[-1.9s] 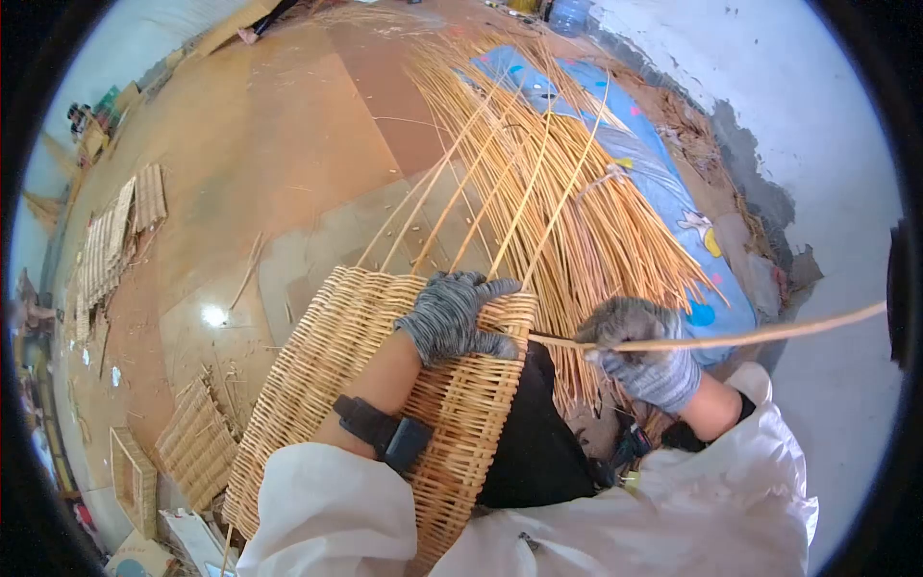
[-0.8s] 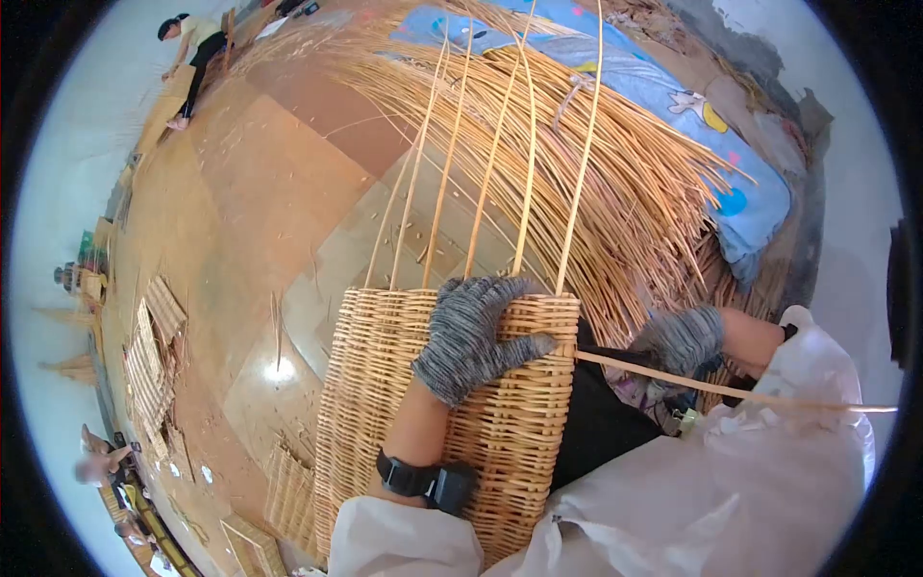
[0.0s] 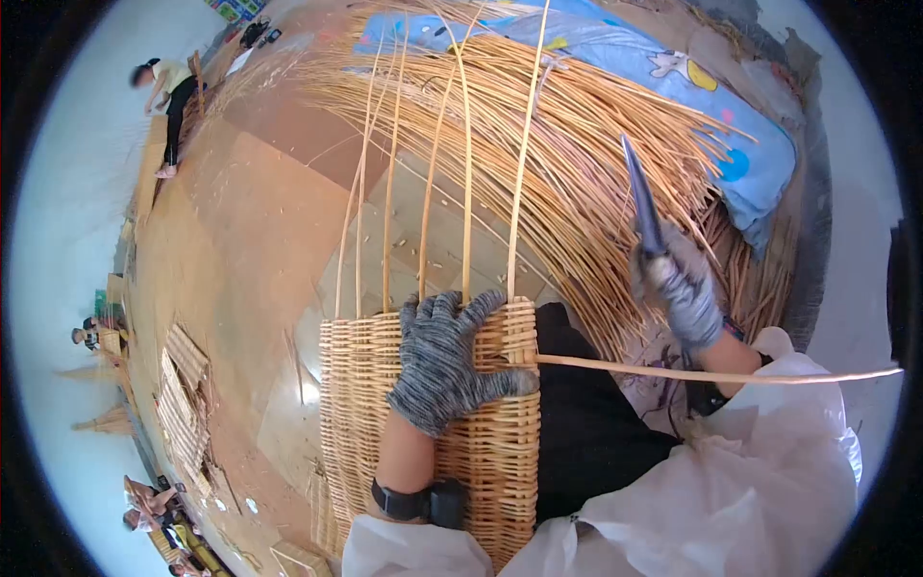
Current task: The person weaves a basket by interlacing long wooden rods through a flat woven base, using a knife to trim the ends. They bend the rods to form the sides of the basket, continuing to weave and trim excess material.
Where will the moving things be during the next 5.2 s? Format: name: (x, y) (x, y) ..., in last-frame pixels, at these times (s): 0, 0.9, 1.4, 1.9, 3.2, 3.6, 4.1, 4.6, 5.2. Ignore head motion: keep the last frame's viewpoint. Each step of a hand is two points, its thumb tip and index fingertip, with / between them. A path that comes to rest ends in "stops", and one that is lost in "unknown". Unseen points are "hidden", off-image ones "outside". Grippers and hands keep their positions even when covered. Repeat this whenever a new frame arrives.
woven wicker basket base: (430, 426) (421, 420) (420, 421) (442, 430) (453, 429) (456, 425) (443, 409) (430, 429) (431, 422)
wooden-handled knife tool: (648, 216) (622, 418) (609, 415) (585, 375) (555, 367) (552, 370) (566, 388) (603, 375) (603, 375)
pale willow rod: (721, 376) (713, 367) (692, 358) (629, 325) (600, 324) (602, 328) (699, 424) (616, 314) (685, 286)
left hand: (530, 388)/(492, 295) (522, 384)/(487, 295) (524, 381)/(490, 295) (509, 362)/(473, 283) (492, 364)/(465, 284) (495, 359)/(464, 290) (498, 357)/(461, 284) (488, 361)/(451, 290) (500, 359)/(451, 273)
right hand: (634, 287)/(622, 260) (642, 446)/(622, 405) (636, 436)/(611, 403) (622, 388)/(583, 363) (582, 373)/(558, 359) (583, 389)/(566, 379) (605, 415)/(603, 406) (567, 294)/(565, 278) (599, 310)/(604, 296)

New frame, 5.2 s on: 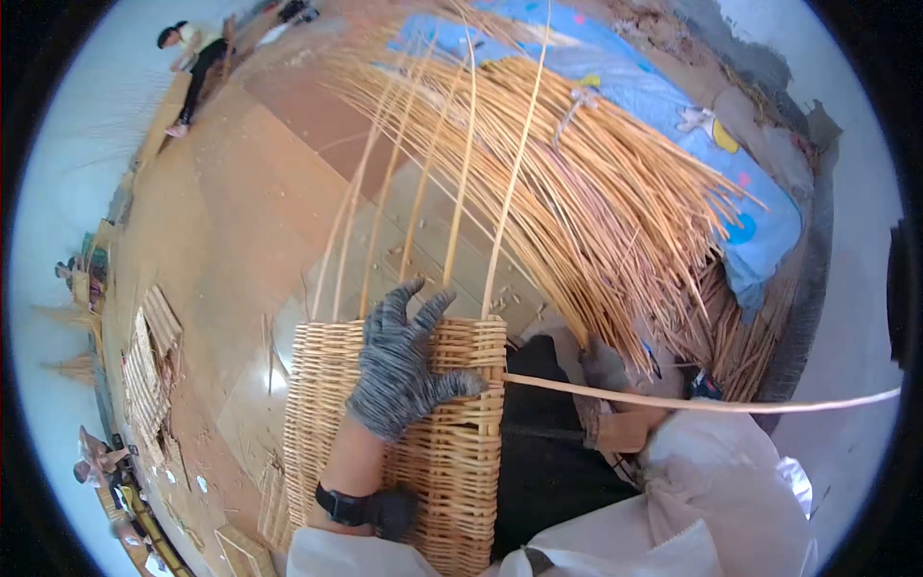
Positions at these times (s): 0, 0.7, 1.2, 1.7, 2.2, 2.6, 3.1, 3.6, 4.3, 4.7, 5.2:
woven wicker basket base: (397, 440) (406, 414) (409, 457) (400, 450) (400, 450) (401, 428) (408, 433) (421, 449) (420, 447) (424, 437) (418, 447)
small bunch of willow rods: (594, 346) hidden hidden (266, 483) (280, 378) (392, 272) (463, 266) (464, 290) (459, 292) (454, 286) (444, 286)
pale willow rod: (707, 407) hidden hidden hidden hidden (744, 494) (698, 391) (691, 425) (670, 396) (685, 379) (707, 432)
golden willow rod: hidden hidden hidden (256, 432) (714, 555) (720, 462) (699, 437) (662, 494) (661, 448) (655, 456) (700, 457)
left hand: (483, 405)/(446, 309) (517, 469)/(479, 393) (334, 562)/(322, 496) outside/(420, 564) (396, 480)/(396, 458) (418, 401)/(432, 365) (493, 459)/(465, 368) (498, 490)/(462, 400) (504, 462)/(475, 378) (508, 459)/(469, 375) (433, 424)/(438, 389)

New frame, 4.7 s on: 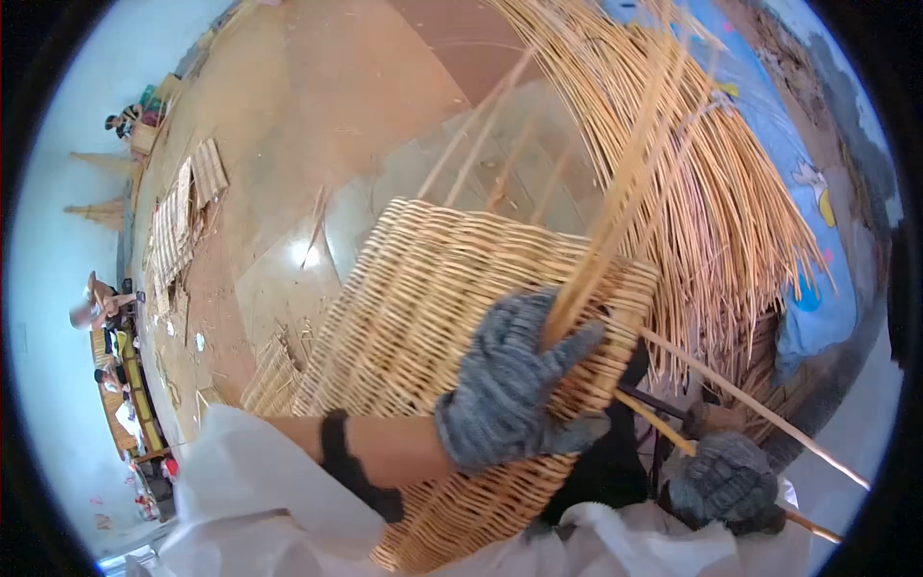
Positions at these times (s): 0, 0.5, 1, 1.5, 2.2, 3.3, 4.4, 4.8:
woven wicker basket base: (461, 361) (449, 369) (448, 371) (455, 370) (465, 354) (430, 340) stops
wooden-handled knife tool: (685, 417) (685, 417) (709, 408) (721, 428) (698, 434) (622, 490) (621, 484) (623, 481)
small bunch of willow rods: (613, 216) (611, 211) (620, 226) (621, 217) (610, 179) (619, 269) (598, 290) (596, 289)
pale willow rod: (757, 407) (783, 462) (785, 405) (791, 405) (826, 445) (788, 436) (759, 407) (756, 402)
golden willow rod: (721, 469) (750, 486) (762, 427) (772, 447) (794, 411) (747, 450) (728, 446) (727, 445)
left hand: (594, 423)/(595, 318) (529, 358)/(544, 320) (576, 353)/(576, 307) (576, 355)/(575, 313) (579, 347)/(571, 298) (541, 477)/(570, 381) (539, 484)/(572, 388) (539, 485)/(574, 387)
right hand: (764, 505)/(737, 485) (772, 509)/(746, 479) (834, 454)/(790, 467) (815, 477)/(766, 478) (731, 477)/(716, 445) (630, 537)/(640, 487) (635, 519)/(636, 477) (639, 518)/(635, 476)

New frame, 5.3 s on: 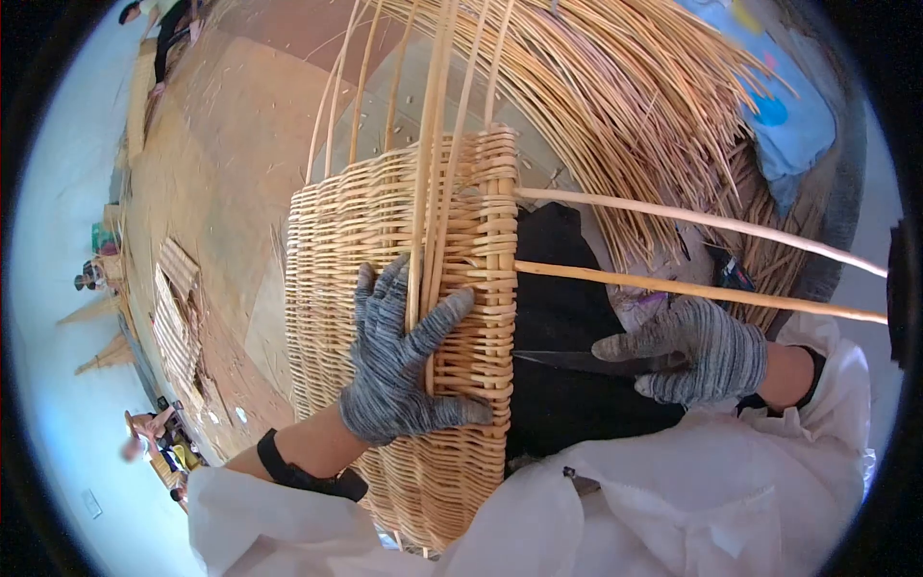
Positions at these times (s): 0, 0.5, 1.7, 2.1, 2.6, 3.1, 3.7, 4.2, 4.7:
woven wicker basket base: (404, 325) (383, 301) (372, 283) (353, 340) (340, 409) (373, 399) (383, 343) (383, 332) (381, 303)
wooden-handled knife tool: (598, 364) (590, 325) (550, 290) (555, 342) (604, 276) (604, 276) (604, 276) (599, 282) (584, 263)
small bunch of willow rods: (434, 188) (426, 176) (409, 156) (392, 147) (324, 175) (322, 129) (396, 118) (400, 119) (412, 123)
pale willow rod: (707, 219) (661, 165) (604, 127) (703, 182) (870, 270) (826, 225) (741, 165) (717, 161) (662, 126)
golden willow rod: (704, 290) (672, 237) (618, 189) (706, 249) (865, 324) (815, 267) (737, 217) (729, 218) (679, 174)
pale willow rod: hidden hidden hidden hidden hidden (743, 399) (730, 321) (720, 316) (692, 297)
left hand: (487, 417)/(471, 296) (479, 389)/(459, 276) (469, 360)/(442, 250) (455, 370)/(426, 267) (406, 366)/(346, 253) (395, 297)/(392, 246) (476, 313)/(451, 223) (479, 348)/(456, 223) (477, 324)/(457, 209)
right hand: (643, 386)/(603, 350) (631, 347)/(598, 325) (573, 314)/(538, 288) (578, 367)/(556, 354) (504, 278)/(505, 220) (716, 405)/(719, 380) (710, 311)/(701, 293) (647, 333)/(653, 312) (618, 301)/(625, 287)

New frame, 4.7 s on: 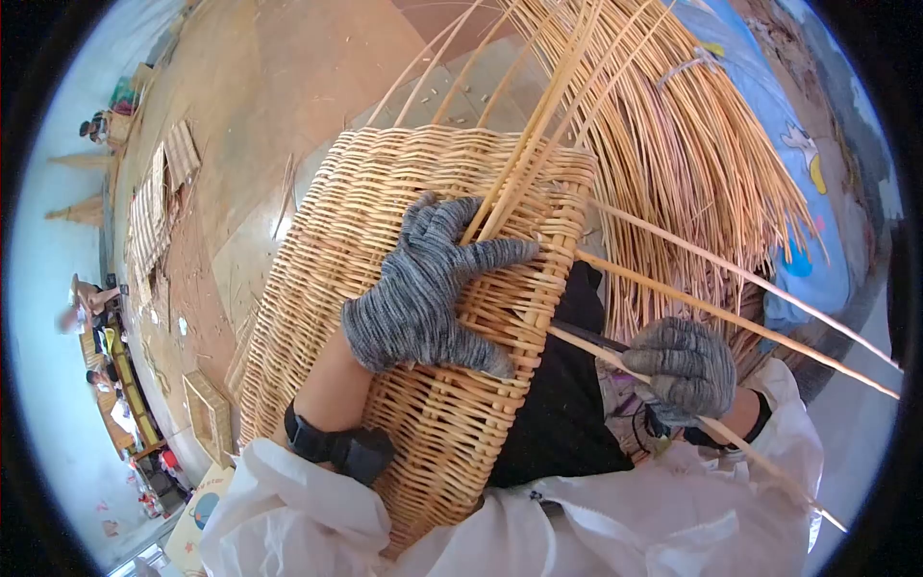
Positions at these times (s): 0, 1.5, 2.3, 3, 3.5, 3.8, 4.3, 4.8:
woven wicker basket base: (415, 310) (401, 379) (432, 320) (423, 326) (417, 288) (419, 280) (419, 266) (428, 259)
wooden-handled knife tool: (613, 346) (605, 440) (586, 449) (585, 444) (596, 380) (594, 365) (590, 346) (589, 340)
small bunch of willow rods: (534, 144) (490, 181) (477, 234) (467, 244) (478, 206) (478, 193) (480, 177) (487, 170)
pale willow rod: (750, 277) (812, 347) (782, 313) (769, 321) (724, 213) (706, 193) (696, 180) (699, 171)
golden willow rod: (743, 322) (790, 380) (757, 352) (742, 359) (719, 263) (708, 246) (701, 228) (712, 226)
pale willow rod: (699, 417) (736, 477) (727, 404) (711, 414) (685, 315) (682, 301) (698, 289) (704, 289)
left hand: (506, 370)/(534, 250) (479, 322)/(483, 260) (471, 445)/(479, 331) (470, 452)/(483, 335) (487, 424)/(504, 303) (490, 413)/(503, 290) (496, 396)/(503, 276) (501, 388)/(507, 271)
right hand: (634, 395)/(650, 388) (617, 490)/(623, 460) (604, 493)/(602, 445) (625, 480)/(597, 442) (641, 410)/(612, 373) (633, 389)/(603, 358) (622, 380)/(590, 351) (617, 367)/(579, 340)

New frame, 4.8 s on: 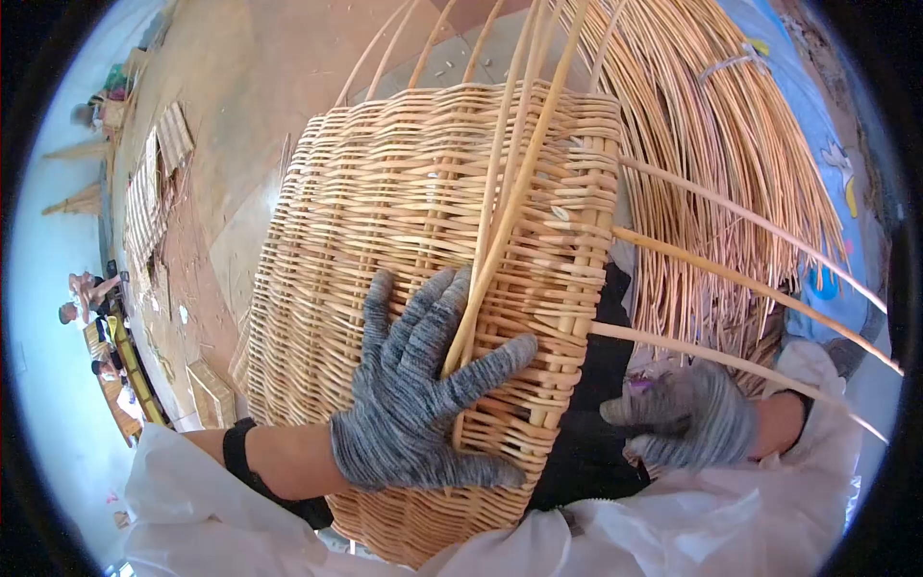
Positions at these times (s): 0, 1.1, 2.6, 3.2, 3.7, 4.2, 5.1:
woven wicker basket base: (430, 310) (342, 540) (377, 421) (384, 431) (390, 422) (390, 396) (433, 391)
wooden-handled knife tool: (613, 424) (649, 440) (649, 440) (649, 440) (674, 436) (641, 392) (578, 466)
small bunch of willow rods: (508, 202) (559, 568) (602, 211) (605, 218) (583, 216) (573, 195) (535, 321)
pale willow rod: (764, 224) hidden (863, 352) (857, 364) (843, 333) (849, 352) (863, 408)
golden willow rod: (764, 290) hidden (839, 380) (832, 395) (823, 368) (827, 386) (838, 426)
pale willow rod: (743, 365) hidden (788, 460) (785, 485) (787, 450) (785, 463) (796, 506)
pale willow rod: hidden (750, 443) (726, 505) (727, 539) (738, 498) (717, 556) (736, 488)
left hand: (512, 474)/(527, 346) outside/(504, 531) (498, 460)/(523, 346) (483, 436)/(512, 360) (525, 430)/(530, 356) (517, 431)/(525, 359) (478, 463)/(488, 402)
right hand: (637, 446)/(601, 418) (578, 532)/(608, 416) (708, 491)/(723, 487) outside/(724, 547) (815, 545)/(761, 555) (638, 464)/(660, 430) (600, 553)/(613, 507)

